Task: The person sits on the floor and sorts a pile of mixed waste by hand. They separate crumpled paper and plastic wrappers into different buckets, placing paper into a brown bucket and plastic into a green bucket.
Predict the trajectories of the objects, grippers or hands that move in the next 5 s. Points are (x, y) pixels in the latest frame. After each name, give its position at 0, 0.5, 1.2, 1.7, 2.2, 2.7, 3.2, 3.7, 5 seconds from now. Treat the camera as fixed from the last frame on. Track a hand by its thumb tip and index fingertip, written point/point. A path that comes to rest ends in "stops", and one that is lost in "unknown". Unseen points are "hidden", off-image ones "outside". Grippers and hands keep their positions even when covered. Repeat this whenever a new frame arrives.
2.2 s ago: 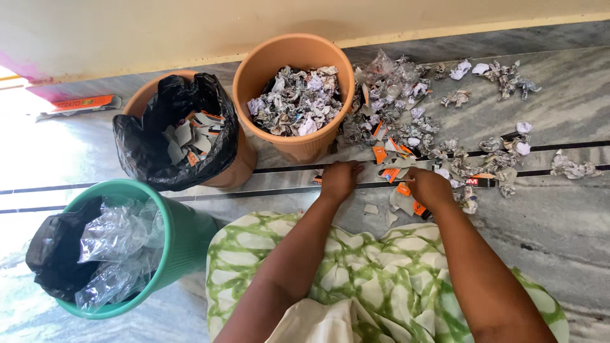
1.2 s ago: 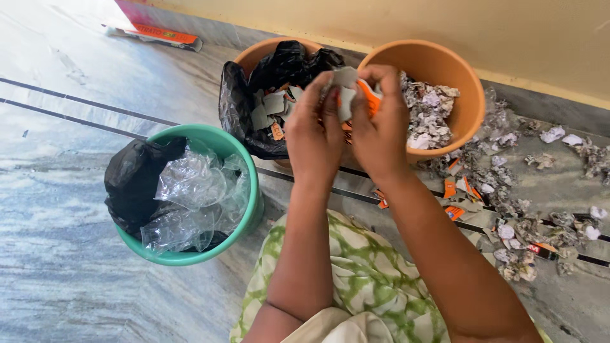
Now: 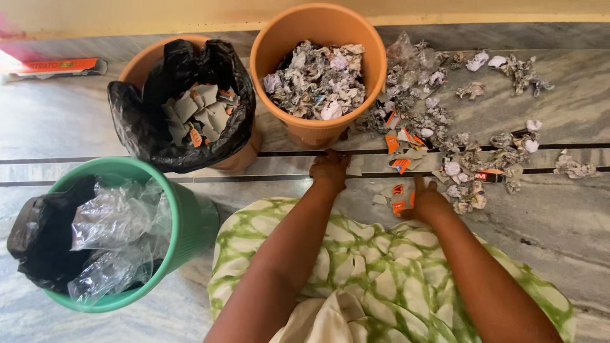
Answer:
second bunch of orange printed cardboard scraps: (404, 154) (404, 154) (402, 160) (389, 143) (205, 74) (214, 102) stops
handful of crumpled newspaper: (574, 166) (574, 166) (574, 166) (574, 166) (574, 166) (574, 166) (574, 166) hidden (438, 131)
left hand: (347, 184)/(344, 159) (356, 184)/(355, 174) (373, 170)/(386, 159) (358, 123)/(362, 108) (162, 85)/(144, 72) (312, 86)/(307, 85) (385, 172)/(391, 160) (411, 116)/(401, 80) (443, 151)/(436, 135)
right hand: (401, 218)/(420, 176) (399, 192)/(401, 177) (429, 170)/(425, 162) (394, 166)/(394, 154) (199, 118)/(184, 89) (349, 203)/(340, 190) (565, 178)/(580, 183) (570, 159)/(593, 159) (454, 135)/(441, 135)

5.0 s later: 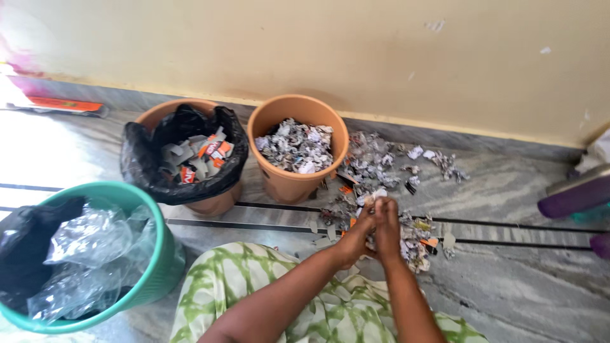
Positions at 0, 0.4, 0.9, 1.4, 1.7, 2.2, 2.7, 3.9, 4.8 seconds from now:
handful of crumpled newspaper: (374, 202) (327, 171) (287, 157) (287, 158) (287, 158) (287, 158) (287, 158) (287, 158) hidden
bunch of crumpled grey and white paper: hidden hidden hidden hidden hidden (418, 186) (367, 181) (355, 231) (287, 161)
left hand: (376, 216)/(373, 206) (318, 173)/(320, 150) (293, 159)/(282, 184) (282, 158)/(285, 140) (356, 232)/(363, 215) (349, 161)/(326, 146) (369, 174)/(358, 161) (355, 237)/(360, 223) (285, 182)/(284, 164)
right hand: (384, 205)/(376, 205) (327, 188)/(328, 170) (297, 188)/(304, 187) (332, 196)/(339, 184) (412, 198)/(417, 197) (443, 193)/(456, 196) (373, 179)/(375, 171) (359, 233)/(362, 219) (289, 170)/(290, 167)

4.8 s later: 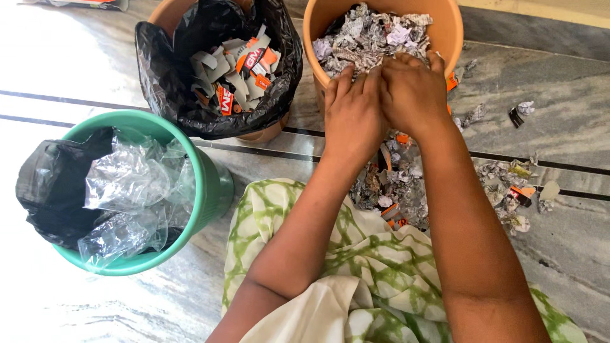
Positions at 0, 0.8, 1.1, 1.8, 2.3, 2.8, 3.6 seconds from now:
bunch of crumpled grey and white paper: (376, 59) (401, 62) stops
clear crumpled plastic wrapper: hidden (439, 186) (439, 197) (227, 222) (162, 177) (106, 168) (106, 168)
left hand: (374, 94)/(375, 64) (418, 203)/(434, 192) (435, 200)/(442, 186) (215, 294)/(214, 296) (200, 253)/(178, 233) (272, 223)/(231, 195) (436, 151)/(429, 133)
right hand: (378, 75)/(378, 70) (444, 219)/(442, 196) (443, 204)/(440, 191) (264, 290)/(244, 271) (215, 240)/(177, 226) (440, 202)/(449, 182) (404, 194)/(417, 171)

